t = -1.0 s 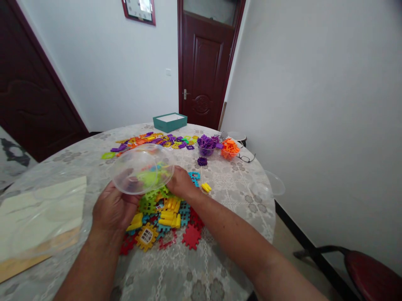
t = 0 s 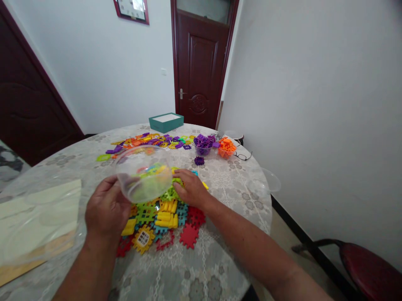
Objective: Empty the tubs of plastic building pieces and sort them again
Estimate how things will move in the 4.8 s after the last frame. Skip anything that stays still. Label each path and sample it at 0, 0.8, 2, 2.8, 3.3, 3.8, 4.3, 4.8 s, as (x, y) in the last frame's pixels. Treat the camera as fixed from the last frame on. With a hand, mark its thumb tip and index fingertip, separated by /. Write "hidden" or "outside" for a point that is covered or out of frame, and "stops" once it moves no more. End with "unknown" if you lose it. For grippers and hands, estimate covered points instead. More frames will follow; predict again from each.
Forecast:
clear plastic tub (green pieces): (144, 174) (209, 186) (262, 180) stops
clear plastic tub (purple pieces): (202, 147) (202, 147) (202, 147) (203, 147) (196, 150) (178, 162) (175, 161) (167, 156)
bunch of purple building pieces: (203, 143) (203, 143) (203, 143) (203, 144) (196, 147) (175, 165) (170, 170) (159, 174)
lime green building pieces: (154, 177) (115, 202) stops
left hand: (127, 179)/(122, 175) (186, 209)/(196, 198) (212, 241)/(218, 242) (215, 233)/(213, 232) (214, 230)/(213, 230) (175, 193)/(163, 173) (173, 192)/(143, 175) (173, 192)/(143, 176)
right hand: (173, 184)/(169, 178) (228, 196)/(223, 193) (212, 157)/(212, 158) (208, 149)/(207, 150) (201, 153)/(200, 152) (187, 171)/(188, 175) (185, 175)/(183, 181) (175, 169)/(174, 176)

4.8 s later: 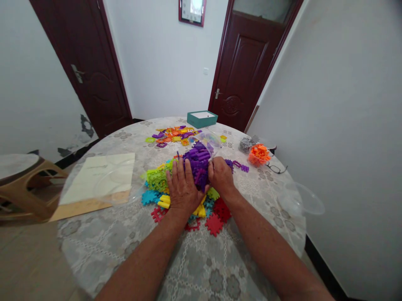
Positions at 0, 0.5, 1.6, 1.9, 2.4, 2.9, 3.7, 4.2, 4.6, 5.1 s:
clear plastic tub (purple pieces): (206, 149) (220, 146) (272, 178) (267, 177) stops
bunch of purple building pieces: (199, 163) (196, 168) (200, 167) (200, 167) (200, 167) (198, 165) (189, 162) stops
left hand: (207, 182)/(187, 161) (199, 180)/(189, 161) (232, 225)/(234, 205) (237, 238)/(236, 213) (230, 225)/(232, 208) (224, 205)/(224, 192) (219, 196)/(216, 179) (221, 200)/(217, 182) (224, 203)/(220, 186) (225, 201)/(225, 193)
right hand: (211, 162)/(209, 168) (223, 158)/(221, 163) (267, 176)/(264, 179) (266, 177)/(264, 179) (231, 169)/(230, 165) (229, 161)/(228, 162) (206, 160)/(203, 158) (210, 164)/(206, 160) (246, 170)/(248, 161) (241, 154)/(246, 147)

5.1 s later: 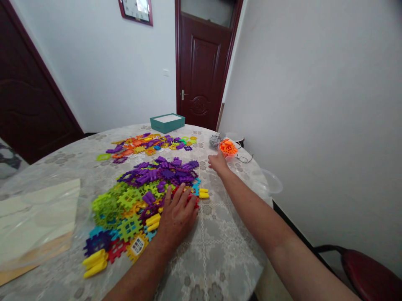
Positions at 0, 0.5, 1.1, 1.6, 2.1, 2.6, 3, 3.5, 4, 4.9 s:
clear plastic tub (orange pieces): (227, 150) (226, 149) (205, 159) (207, 171) (206, 172) (192, 167) (178, 163) (175, 157) (186, 153) (210, 155)
bunch of orange building pieces: (228, 147) (227, 147) (205, 155) (207, 168) (207, 168) (192, 168) (177, 167) (172, 171) (177, 180) (178, 180)
left hand: (198, 208)/(198, 199) (195, 207)/(196, 200) (195, 208)/(195, 201) (196, 209)/(196, 203) (194, 208)/(194, 198) (181, 195)/(155, 175) (181, 196)/(157, 175) (181, 195)/(156, 175) (190, 203)/(182, 184) (204, 225)/(207, 215)
right hand: (209, 155)/(213, 146) (210, 153)/(215, 150) (195, 168)/(197, 163) (215, 176)/(213, 177) (214, 175)/(216, 177) unknown

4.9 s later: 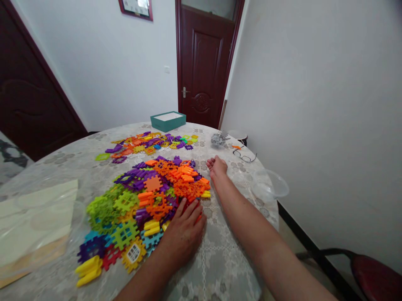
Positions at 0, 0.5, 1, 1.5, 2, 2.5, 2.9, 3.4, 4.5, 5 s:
clear plastic tub (grey pieces): (219, 141) (219, 141) (217, 140) (217, 136) (204, 142) (200, 176) (199, 183) (198, 180) (184, 167) (178, 170)
bunch of grey building pieces: (219, 140) (219, 140) (216, 140) (217, 135) (204, 140) (202, 173) (201, 178) (201, 176) (184, 167) (176, 174)
left hand: (204, 229)/(207, 218) (204, 231)/(207, 219) (205, 233)/(207, 221) (199, 218)/(201, 216) (203, 229)/(204, 219) (194, 215)/(195, 217) (197, 206)/(197, 193) (190, 214)/(195, 199) (194, 214)/(170, 184) (207, 234)/(194, 195)
right hand: (216, 157)/(216, 158) (202, 149)/(201, 152) (219, 143)/(220, 141) (219, 136)/(219, 137) (214, 149)/(212, 147) (216, 182)/(211, 181) (215, 191)/(211, 189) (211, 180)/(211, 182) (194, 165)/(189, 165) (193, 169)/(186, 167)

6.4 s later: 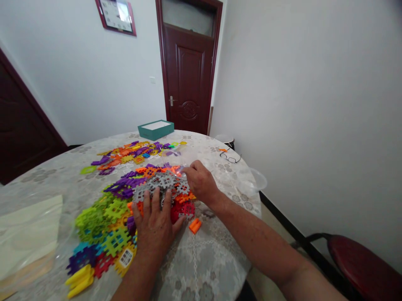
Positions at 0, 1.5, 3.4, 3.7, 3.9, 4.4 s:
clear plastic tub (grey pieces): (175, 162) (209, 140) (214, 141) (213, 142) (212, 143) (219, 142)
left hand: (181, 212)/(171, 191) (211, 216)/(213, 210) stops
right hand: (188, 174)/(182, 174) (214, 139)/(216, 138) (215, 151)/(215, 150) (218, 150)/(218, 149) (224, 148)/(222, 148) (223, 178)/(222, 173)

